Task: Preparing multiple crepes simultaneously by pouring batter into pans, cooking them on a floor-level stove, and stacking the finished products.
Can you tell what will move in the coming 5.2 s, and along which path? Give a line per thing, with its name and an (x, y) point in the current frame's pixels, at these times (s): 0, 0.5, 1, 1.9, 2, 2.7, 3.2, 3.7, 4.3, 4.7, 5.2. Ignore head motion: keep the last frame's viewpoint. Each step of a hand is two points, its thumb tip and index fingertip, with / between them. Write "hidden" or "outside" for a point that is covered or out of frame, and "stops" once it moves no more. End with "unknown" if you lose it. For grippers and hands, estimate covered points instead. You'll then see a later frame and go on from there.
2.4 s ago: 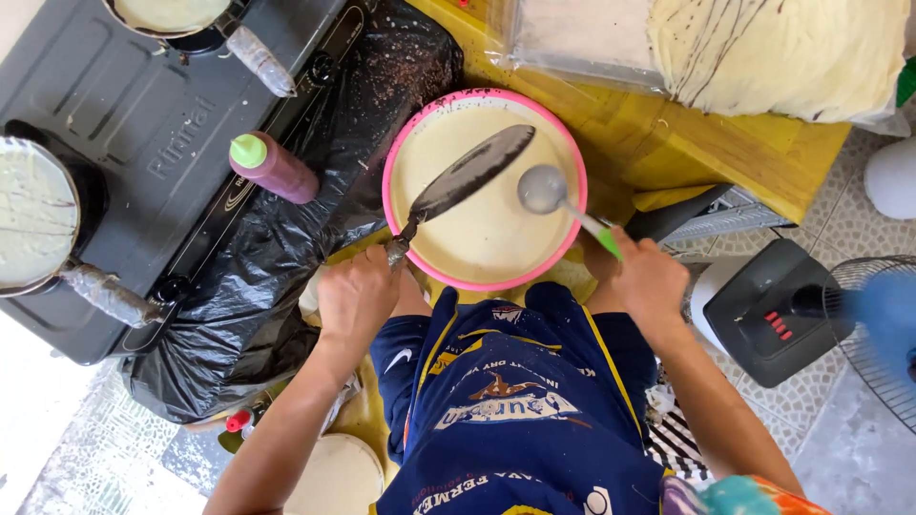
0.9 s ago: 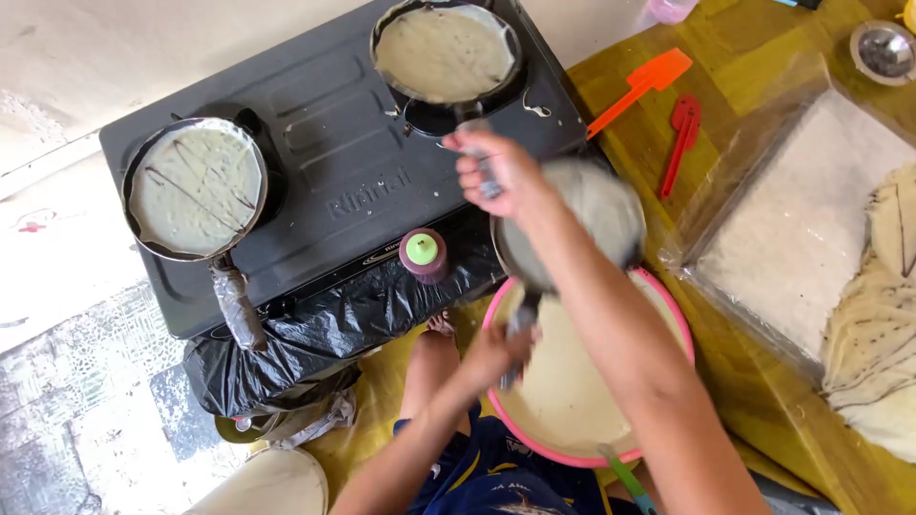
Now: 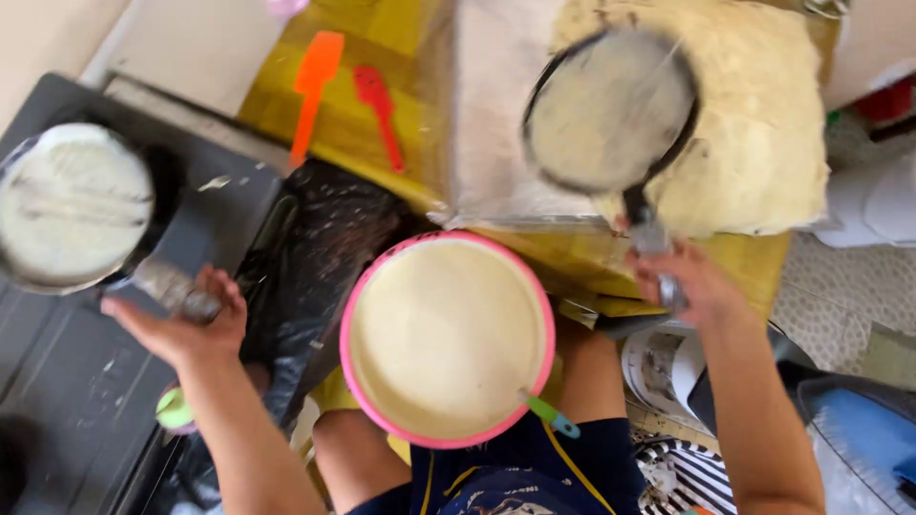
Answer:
small black frying pan with wrapped handle: (72, 207) (202, 211) stops
small black frying pan with wrapped handle: (610, 112) (650, 48) (389, 151) (291, 441) (313, 433) (396, 412) (127, 383) (109, 380) stops
chocolate squeeze bottle with green cap: (193, 405) (193, 405) (193, 405) (400, 393) (425, 406) (523, 395) (320, 253) (310, 310) stops
thin crepe with chocolate stripes: (610, 112) (637, 100) (607, 78) (607, 78) (607, 78) (607, 78) (607, 78) (607, 78) (636, 111) (645, 115) (650, 186)
thin crepe with chocolate stripes: (72, 205) (134, 221) stops
left hand: (99, 317)/(194, 273) (327, 386)/(392, 393) (492, 362)/(448, 309) outside outside outside (246, 438)/(260, 451) unknown
right hand: (647, 268)/(639, 235) (697, 158)/(714, 109) (506, 260)/(484, 288) (381, 407)/(383, 335) (413, 424)/(405, 356) (507, 412)/(514, 359) (301, 278)/(334, 220) (580, 144)/(582, 136) (652, 91)/(648, 90) (677, 113)/(674, 103) (661, 107)/(666, 82)

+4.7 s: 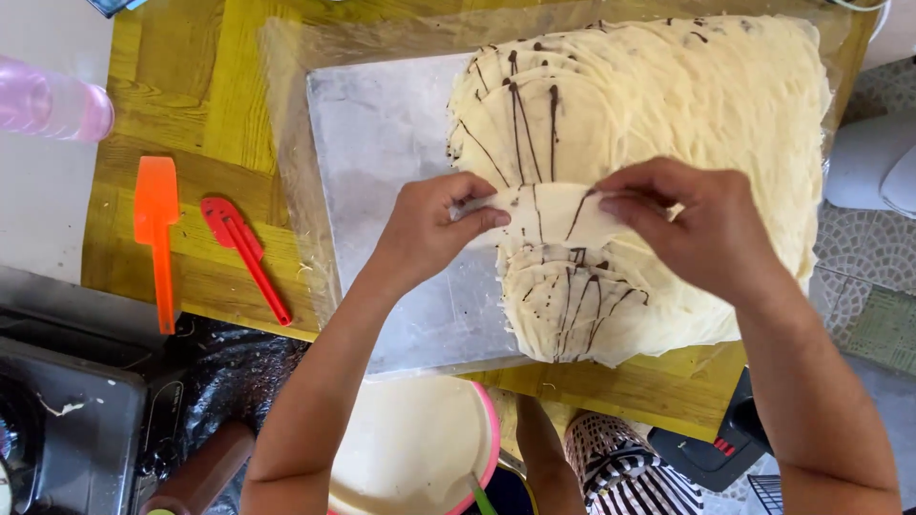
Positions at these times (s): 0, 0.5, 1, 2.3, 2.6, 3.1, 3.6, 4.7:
thin crepe with chocolate stripes: (555, 217) (575, 304) (575, 304) (550, 266) (546, 176) (534, 168) (510, 175) (510, 175)
left hand: (502, 216)/(491, 198) (451, 192)/(408, 154) (464, 327)/(434, 282) (518, 193)/(520, 188) (529, 126)/(527, 115) (526, 258)/(517, 219) (499, 448)/(486, 412) outside
right hand: (607, 201)/(603, 185) (591, 166)/(595, 126) (579, 206)/(576, 188) (565, 225)/(565, 203) (619, 140)/(609, 116) (597, 240)/(579, 217) (608, 288)/(583, 273) (508, 437)/(518, 415)

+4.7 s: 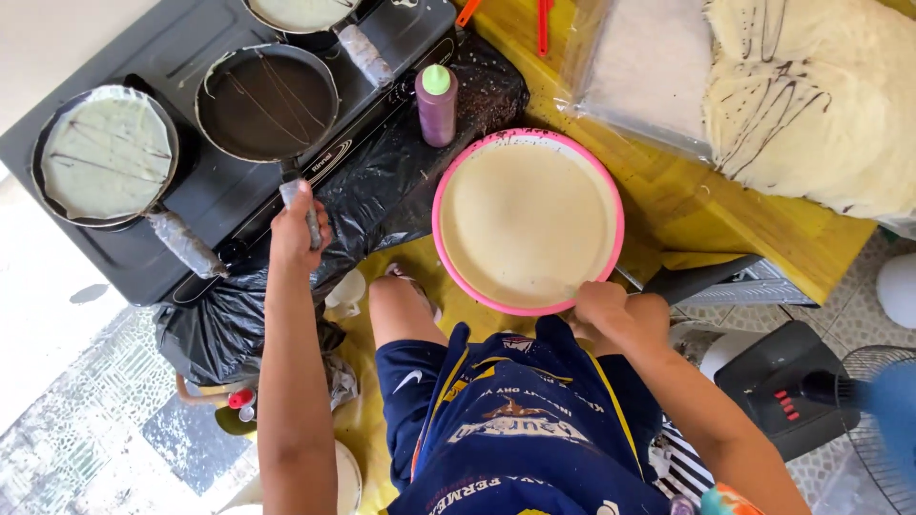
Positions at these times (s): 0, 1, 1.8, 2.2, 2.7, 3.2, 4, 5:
small black frying pan with wrapped handle: (266, 103) (501, 206) (503, 195) (540, 180) (566, 230) (573, 223) (524, 208) (571, 229)
ladle with green handle: hidden (622, 248) (595, 203) (587, 240) (611, 224) (618, 212) (584, 271) hidden
left hand: (299, 179)/(316, 206) (465, 289)/(444, 300) (472, 277)/(477, 301) (517, 284)/(514, 299) (522, 300)/(505, 315) (517, 312)/(508, 326) (460, 275)/(431, 281) (513, 312)/(507, 320)
right hand: (579, 301)/(590, 297) (697, 282)/(694, 256) (670, 260)/(656, 228) (669, 299)/(652, 268) (658, 287)/(664, 255) (671, 284)/(679, 251) (621, 297)/(609, 286) (255, 251)/(262, 245)

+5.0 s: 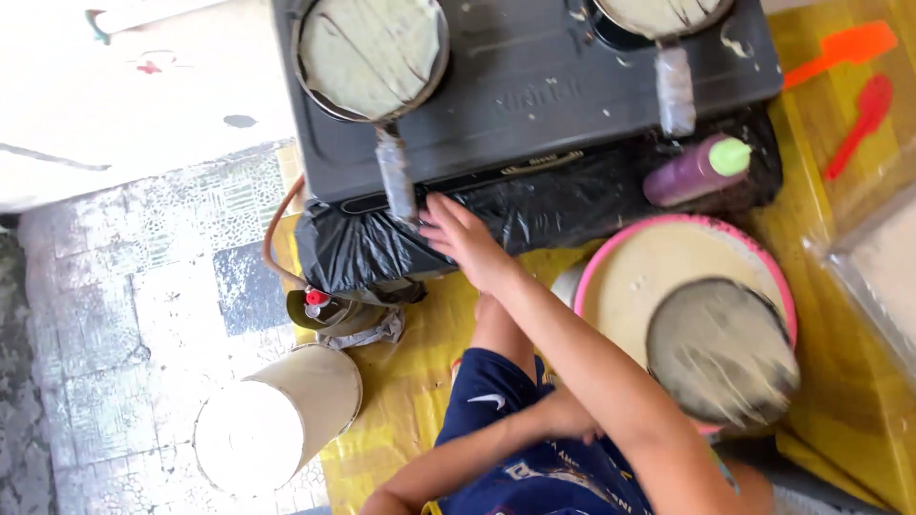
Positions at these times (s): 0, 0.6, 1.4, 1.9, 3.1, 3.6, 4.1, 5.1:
small black frying pan with wrapped handle: (721, 355) (383, 27) hidden hidden (371, 72) stops
small black frying pan with wrapped handle: (371, 50) (735, 29) outside outside (582, 278) (688, 375) (575, 272) (612, 303)
ladle with green handle: hidden (686, 449) (686, 449) (686, 449) (686, 449) (686, 449) (686, 449) (705, 417)
chocolate squeeze bottle with green cap: (697, 170) (697, 170) (697, 170) (697, 170) (744, 306) (734, 458) (769, 309) (585, 176)
thin crepe with chocolate stripes: (371, 50) (730, 29) outside outside outside stops
left hand: (601, 387)/(589, 390) (395, 151)/(404, 175) unknown
right hand: (439, 206)/(437, 198) (774, 259)/(715, 212) outside outside (692, 296)/(754, 274) (721, 480)/(748, 433) (727, 310)/(778, 279) (706, 425)/(705, 431)

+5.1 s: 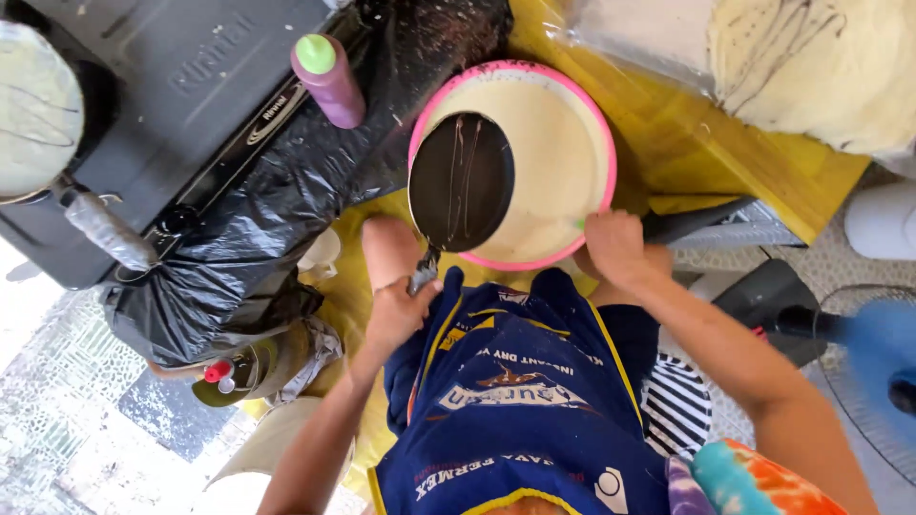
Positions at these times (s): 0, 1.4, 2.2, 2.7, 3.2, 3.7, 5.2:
small black frying pan with wrapped handle: (461, 182) (470, 137) (540, 181) (554, 174) (512, 167) (505, 164) outside
ladle with green handle: (580, 223) (567, 152) (592, 177) (644, 153) (584, 220) (567, 255) (579, 243)
left hand: (440, 284)/(421, 309) (459, 246)/(465, 267) (496, 260)/(480, 279) (496, 270)/(484, 289) (424, 238)/(410, 254) (430, 232)/(418, 244) outside
right hand: (598, 229)/(600, 234) (655, 217)/(640, 184) (640, 245)/(649, 211) (684, 243)/(698, 208) (622, 251)/(617, 228) (580, 276)/(581, 248) (654, 76)/(619, 74)

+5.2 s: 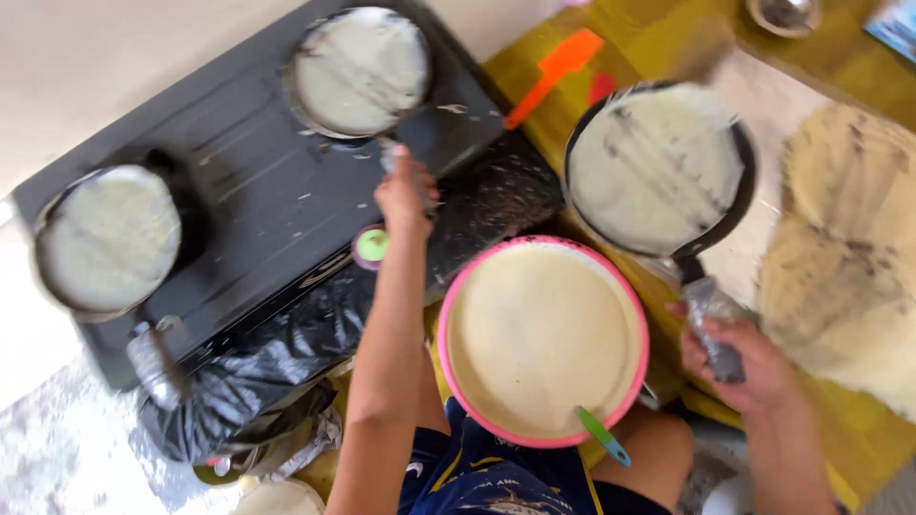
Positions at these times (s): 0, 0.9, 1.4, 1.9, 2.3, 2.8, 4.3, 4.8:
small black frying pan with wrapped handle: (660, 169) outside (420, 217) (278, 369) (510, 386) (583, 422) (506, 367) (501, 364)
ladle with green handle: (594, 426) (594, 426) (594, 426) (594, 426) (594, 426) (594, 426) (603, 381) (627, 381)
chocolate squeeze bottle with green cap: (371, 248) (371, 248) (387, 256) (404, 264) (599, 427) (685, 462) (382, 271) (382, 271)
thin crepe with chocolate stripes: (655, 169) (852, 226) (848, 180) (848, 180) (848, 180) (848, 180) hidden hidden
left hand: (397, 148)/(418, 166) (477, 326)/(503, 330) (490, 395)/(484, 373) outside (478, 477)/(459, 492) (534, 500)/(508, 509) (470, 450)/(446, 479) (466, 447)/(442, 464)
right hand: (708, 325)/(673, 306) (913, 312)/outside (508, 352)/(478, 366) (386, 287)/(413, 254) (569, 445)/(594, 384) (661, 482)/(696, 443) (621, 386)/(623, 384) (671, 380)/(667, 380)

